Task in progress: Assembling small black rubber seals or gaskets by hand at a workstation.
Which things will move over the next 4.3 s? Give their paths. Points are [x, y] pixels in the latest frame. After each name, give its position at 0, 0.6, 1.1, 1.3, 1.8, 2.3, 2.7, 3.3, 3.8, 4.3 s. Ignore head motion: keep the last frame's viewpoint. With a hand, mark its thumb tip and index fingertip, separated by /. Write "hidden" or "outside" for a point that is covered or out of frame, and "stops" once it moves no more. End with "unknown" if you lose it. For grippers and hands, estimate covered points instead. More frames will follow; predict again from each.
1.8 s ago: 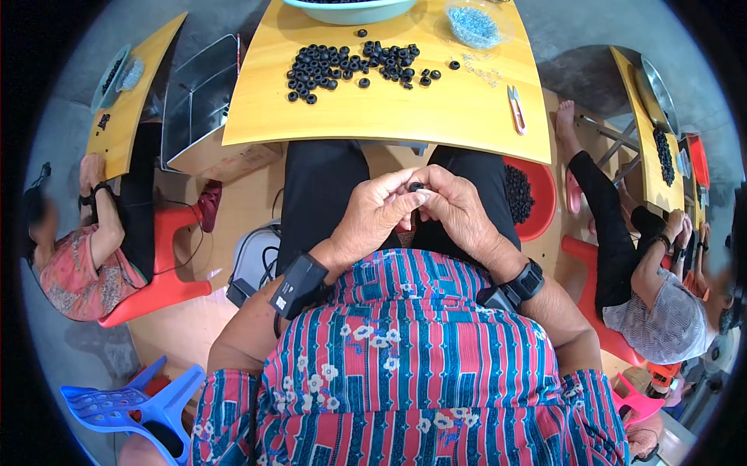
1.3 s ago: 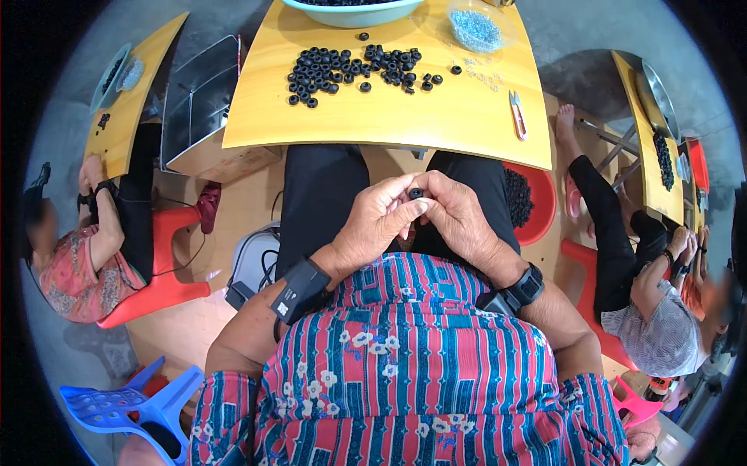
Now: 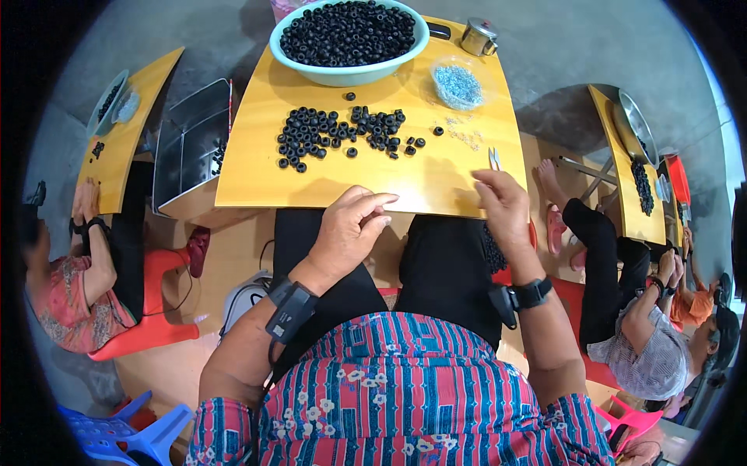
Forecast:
black rubber seal: [420, 142] [423, 144] [415, 197] [403, 215] [397, 223] [404, 227] stops
left hand: [383, 220]/[393, 199] [384, 217]/[392, 199] [399, 213]/[403, 199] [399, 220]/[403, 210] [393, 228]/[398, 223] [396, 236]/[401, 233] stops
right hand: [478, 186]/[477, 176] [430, 157]/[432, 144] [421, 209]/[421, 192] [412, 224]/[408, 205] [418, 232]/[413, 215] [495, 156]/[493, 151] [480, 164]/[483, 160] [482, 162]/[479, 164] [488, 162]/[487, 159] [487, 163]/[486, 163]

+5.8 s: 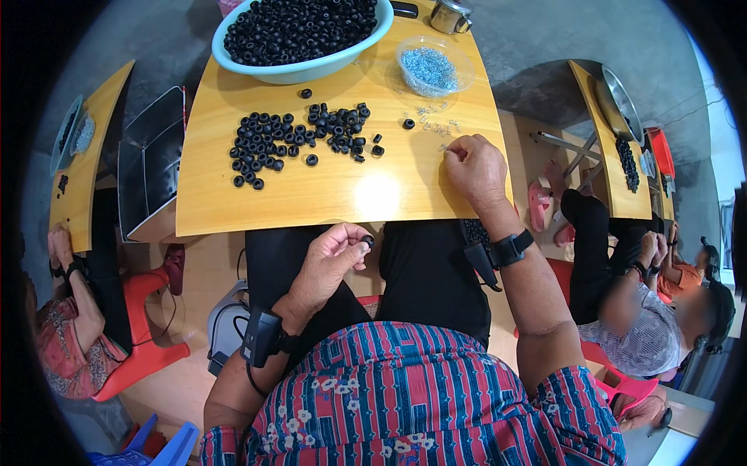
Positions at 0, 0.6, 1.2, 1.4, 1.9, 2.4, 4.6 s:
small black insert ring: [377, 139] [377, 139] [377, 139] [377, 139] [377, 139] [377, 139] [388, 168]
tiny metal spring: hidden hidden hidden hidden [389, 206] [372, 237] hidden
right hand: [454, 153]/[456, 154] [455, 148]/[460, 153] [463, 142]/[461, 138] [461, 138]/[461, 134] [405, 204]/[404, 199] [388, 237]/[387, 231] [405, 172]/[402, 161]

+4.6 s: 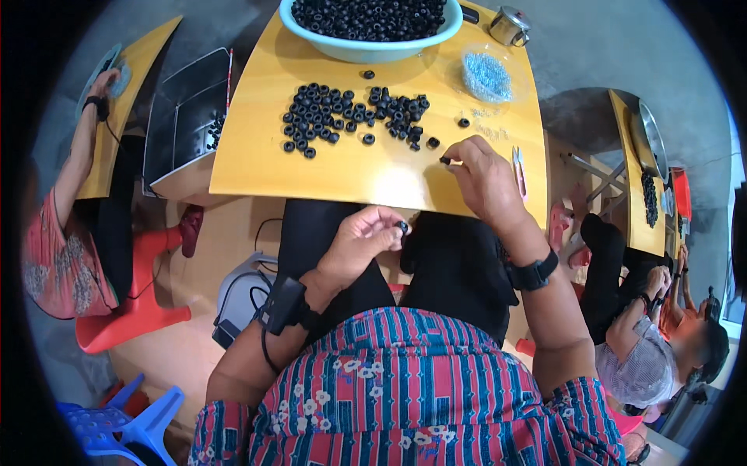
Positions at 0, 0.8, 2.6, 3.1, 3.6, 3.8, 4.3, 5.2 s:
black rubber seal: [403, 227] [400, 245] [403, 244] stops
small black insert ring: [445, 161] [407, 241] [412, 240] [409, 237] [405, 235] [406, 234] [405, 231] hidden
left hand: [397, 234]/[403, 223] [396, 253]/[400, 240] [399, 250]/[404, 238] stops
right hand: [457, 168]/[456, 157] [413, 245]/[409, 234] [420, 235]/[416, 231] [417, 234]/[413, 229] [415, 232]/[412, 229] [413, 236]/[411, 228] [416, 232]/[413, 223] [413, 230]/[404, 234]

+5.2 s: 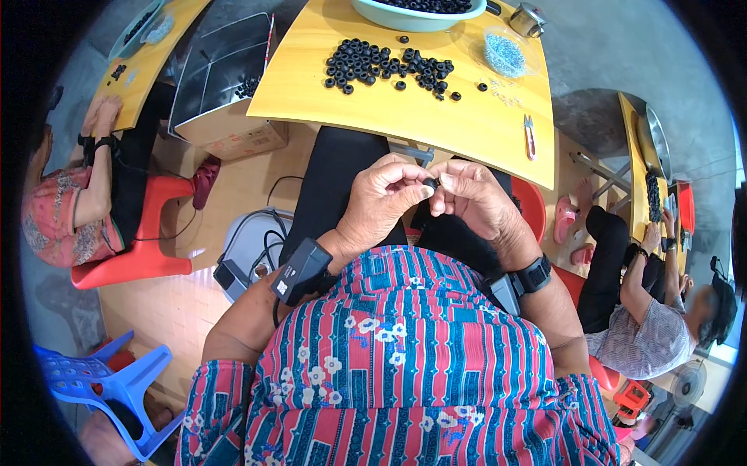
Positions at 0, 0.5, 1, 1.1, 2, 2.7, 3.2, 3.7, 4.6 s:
right hand: [444, 173]/[433, 181] [444, 183]/[429, 196] [440, 184]/[428, 192] [437, 192]/[428, 196] [434, 197]/[430, 181] [450, 176]/[430, 188] [451, 180]/[438, 200] [444, 181]/[438, 178] [440, 179]/[434, 180]

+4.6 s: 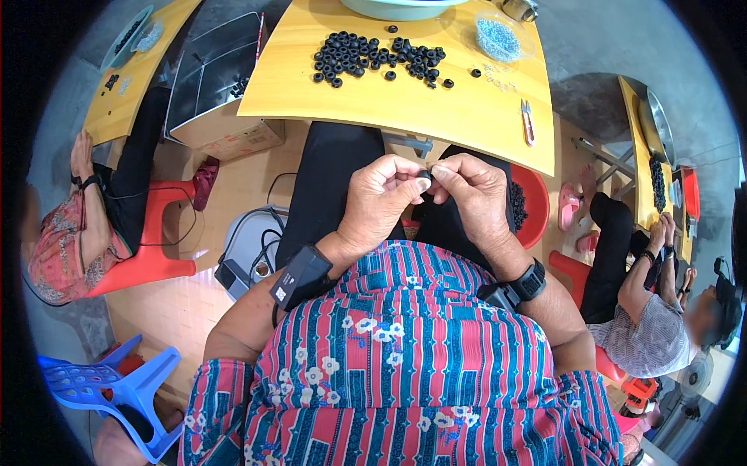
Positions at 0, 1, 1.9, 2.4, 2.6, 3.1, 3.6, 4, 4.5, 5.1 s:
black rubber seal: [425, 176] [426, 177] [427, 180] [429, 181] [428, 181] [426, 179] [497, 151] [546, 202] hidden hidden
left hand: [424, 184]/[423, 175] [423, 186]/[423, 173] [433, 194]/[435, 164] [434, 196]/[440, 164] [434, 196]/[438, 164] [439, 194]/[440, 165] [425, 198]/[437, 171] [452, 225]/[468, 230] [410, 386]/[520, 447] [316, 303]/[455, 413]
right hand: [436, 170]/[430, 172] [443, 170]/[429, 188] [433, 188]/[427, 177] [432, 194]/[432, 175] [431, 194]/[431, 177] [434, 190]/[428, 173] [502, 157]/[494, 150] [554, 205]/[560, 200] [543, 146]/[541, 138] [468, 96]/[467, 85]

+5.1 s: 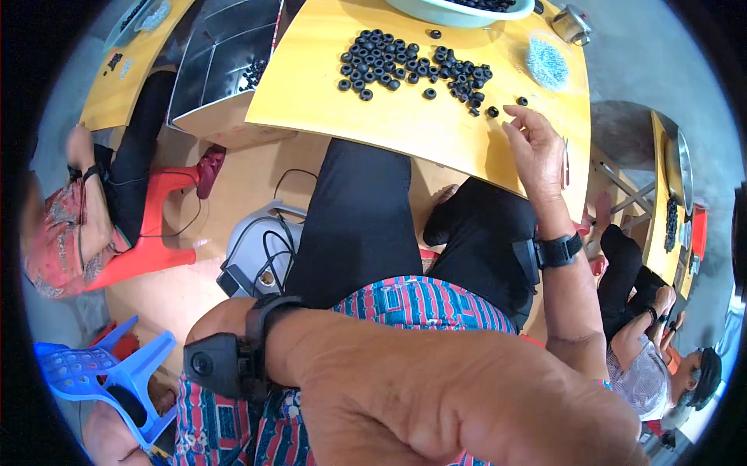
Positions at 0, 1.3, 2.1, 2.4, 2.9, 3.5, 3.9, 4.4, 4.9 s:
black rubber seal: [493, 112] [481, 185] [440, 202] [440, 199] [441, 197] [446, 191] [446, 193] [445, 190] [443, 187]
left hand: outside [477, 198]/[485, 175] [437, 212]/[442, 201] [437, 209]/[443, 198] [439, 205]/[444, 197] [444, 197]/[446, 191] stops
right hand: [509, 125]/[509, 112] [499, 184]/[483, 193] [562, 158]/[559, 156] [556, 156]/[553, 155] [542, 148]/[542, 153] [530, 152]/[531, 150] [468, 193]/[470, 186] [471, 200]/[469, 185] [455, 185]/[454, 185]

